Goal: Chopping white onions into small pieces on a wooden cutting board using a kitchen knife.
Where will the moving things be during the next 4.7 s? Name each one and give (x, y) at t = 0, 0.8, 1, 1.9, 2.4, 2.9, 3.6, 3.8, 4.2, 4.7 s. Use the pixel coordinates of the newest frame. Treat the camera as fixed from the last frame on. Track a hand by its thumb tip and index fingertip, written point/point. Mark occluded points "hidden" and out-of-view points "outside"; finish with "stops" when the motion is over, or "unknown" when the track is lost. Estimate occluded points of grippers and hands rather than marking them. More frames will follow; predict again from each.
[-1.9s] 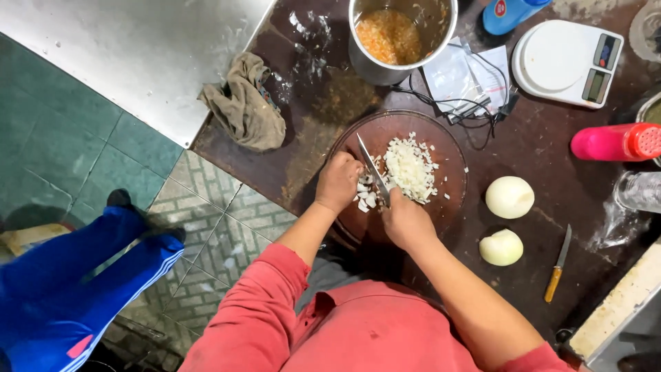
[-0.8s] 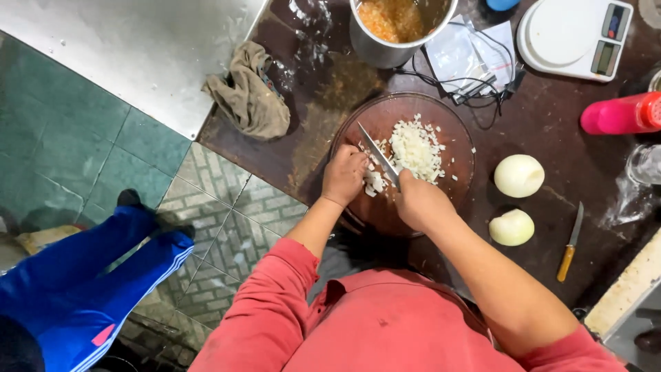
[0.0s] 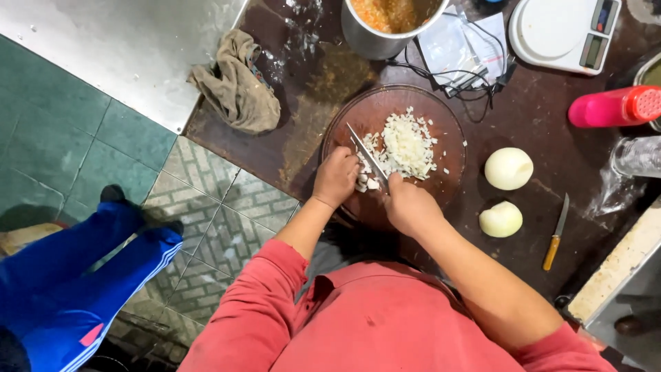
large kitchen knife with pale handle: (377, 170) (381, 173) (390, 181) (375, 177) (388, 177) (387, 183) (384, 186) (394, 175) (394, 179) (383, 180)
left hand: (362, 171)/(360, 168) (366, 176)/(364, 172) (366, 177)/(365, 174) (362, 179)/(365, 176) (373, 187)/(375, 177) (379, 183)/(378, 179) (374, 182)/(376, 178) (373, 183)/(375, 179) (358, 189)/(357, 180) (367, 183)/(371, 178)
right hand: (385, 200)/(396, 190) (389, 202)/(401, 192) (400, 211)/(410, 204) (385, 202)/(395, 193) (396, 205)/(409, 195) (393, 208)/(405, 201) (390, 215)/(402, 209) (399, 205)/(411, 195) (399, 210)/(413, 197) (391, 210)/(403, 200)

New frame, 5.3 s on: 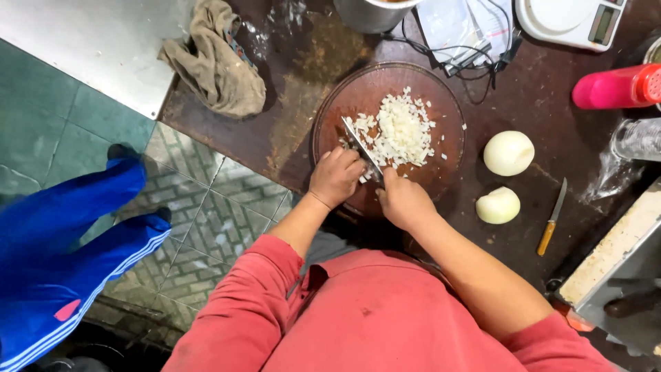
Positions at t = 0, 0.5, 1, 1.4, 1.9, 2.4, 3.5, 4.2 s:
large kitchen knife with pale handle: (371, 163) (381, 167) (389, 174) (388, 175) (381, 178) (373, 168) (358, 172) (389, 165)
pile of chopped white onion: (400, 131) (405, 126) (402, 125) (406, 131) (402, 131) (400, 129) (395, 126) (414, 127)
left hand: (361, 169)/(362, 165) (360, 170)/(363, 164) (373, 168)/(370, 161) (374, 172)/(368, 169) (364, 163)/(361, 166) (355, 170)/(355, 168) (343, 167)/(349, 165) (365, 173)/(375, 158)
right hand: (380, 193)/(391, 182) (387, 196)/(399, 188) (392, 206)/(404, 201) (390, 205)/(398, 200) (380, 204)/(390, 200) (370, 200)/(382, 194) (363, 200)/(373, 194) (392, 201)/(400, 190)

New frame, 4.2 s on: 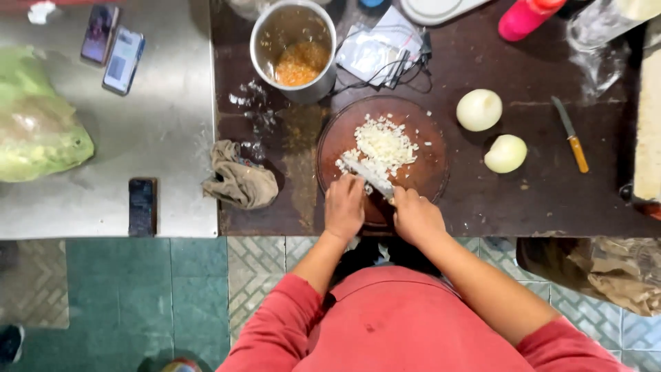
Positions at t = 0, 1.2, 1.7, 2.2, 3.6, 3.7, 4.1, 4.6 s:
large kitchen knife with pale handle: (380, 184) (398, 135) (420, 154) (378, 187) (429, 140) (433, 142) (450, 188) (423, 181)
pile of chopped white onion: (381, 148) (377, 154) (379, 155) (376, 156) (378, 174) (378, 174) (376, 174) (381, 182)
round wooden cutting board: (383, 162) (383, 162) (383, 162) (383, 162) (384, 183) stops
left hand: (366, 199)/(367, 185) (320, 303)/(308, 292) (328, 321)/(320, 311) (299, 201)/(298, 191) (332, 218)/(326, 220) (340, 220)/(333, 220) (409, 195)/(414, 159) (398, 163)/(398, 162)
right hand: (399, 209)/(400, 197) (432, 158)/(416, 138) (446, 184)/(436, 159) (402, 207)/(401, 189) (442, 159)/(447, 144) (442, 166)/(448, 152) (446, 212)/(454, 205) (425, 203)/(437, 202)

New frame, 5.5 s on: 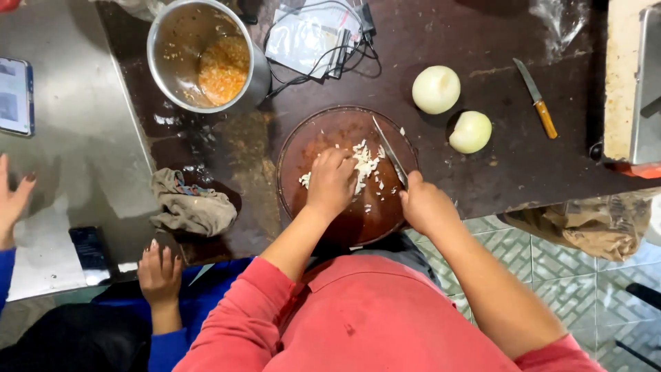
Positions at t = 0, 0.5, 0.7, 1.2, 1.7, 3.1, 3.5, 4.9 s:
large kitchen knife with pale handle: (396, 163) (389, 166) (389, 200) (380, 202) (505, 202) (397, 171) (378, 164) hidden
pile of chopped white onion: (348, 170) (336, 171) (335, 176) (335, 176) (335, 176) (339, 177) (342, 175) hidden
left hand: (357, 175)/(359, 162) (365, 215)/(368, 195) (395, 252)/(398, 202) (397, 241)/(397, 197) (407, 152)/(407, 134) (360, 163)/(358, 152) (358, 151)/(356, 153) (51, 118)/(53, 117)
right hand: (400, 192)/(413, 186) (394, 198)/(405, 191) (400, 226)/(393, 208) (419, 233)/(420, 217) (531, 239)/(536, 216) (405, 196)/(417, 184) (390, 192)/(399, 185) unknown

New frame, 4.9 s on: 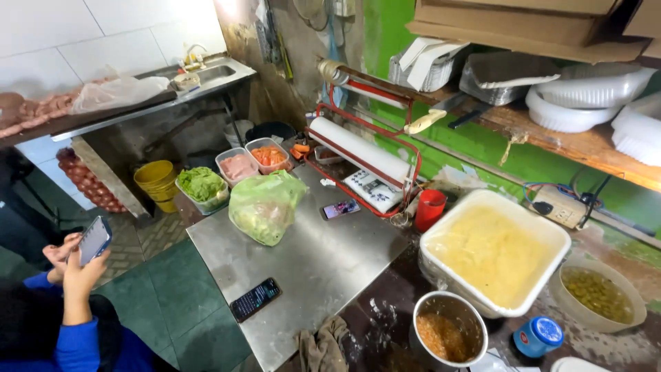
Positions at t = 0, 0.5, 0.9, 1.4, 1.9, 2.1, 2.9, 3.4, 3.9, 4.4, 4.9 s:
left hand: (364, 257)/(363, 257) (425, 259)/(423, 259) outside outside outside outside outside outside outside outside outside

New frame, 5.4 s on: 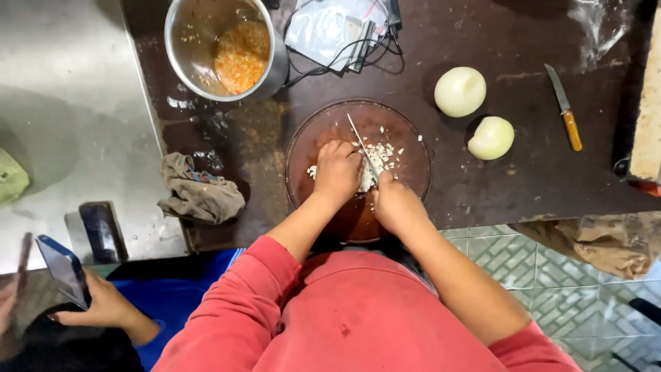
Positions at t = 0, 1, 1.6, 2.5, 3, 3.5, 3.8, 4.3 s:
large kitchen knife with pale handle: (369, 160) (373, 167) (379, 176) (373, 183) (375, 188) (373, 191) (380, 180) (411, 229)
left hand: (360, 162)/(358, 159) (357, 161)/(356, 162) (354, 166)/(353, 164) (368, 190)/(373, 148) (368, 212)/(371, 156) (371, 207)/(374, 152) (378, 194)/(378, 139) (369, 208)/(375, 164)
right hand: (377, 192)/(388, 186) (378, 199)/(391, 192) (375, 202)/(389, 196) (379, 213)/(390, 208) (379, 220)/(390, 216) (385, 220)/(395, 214) (391, 206)/(401, 196) (434, 275)/(437, 254)

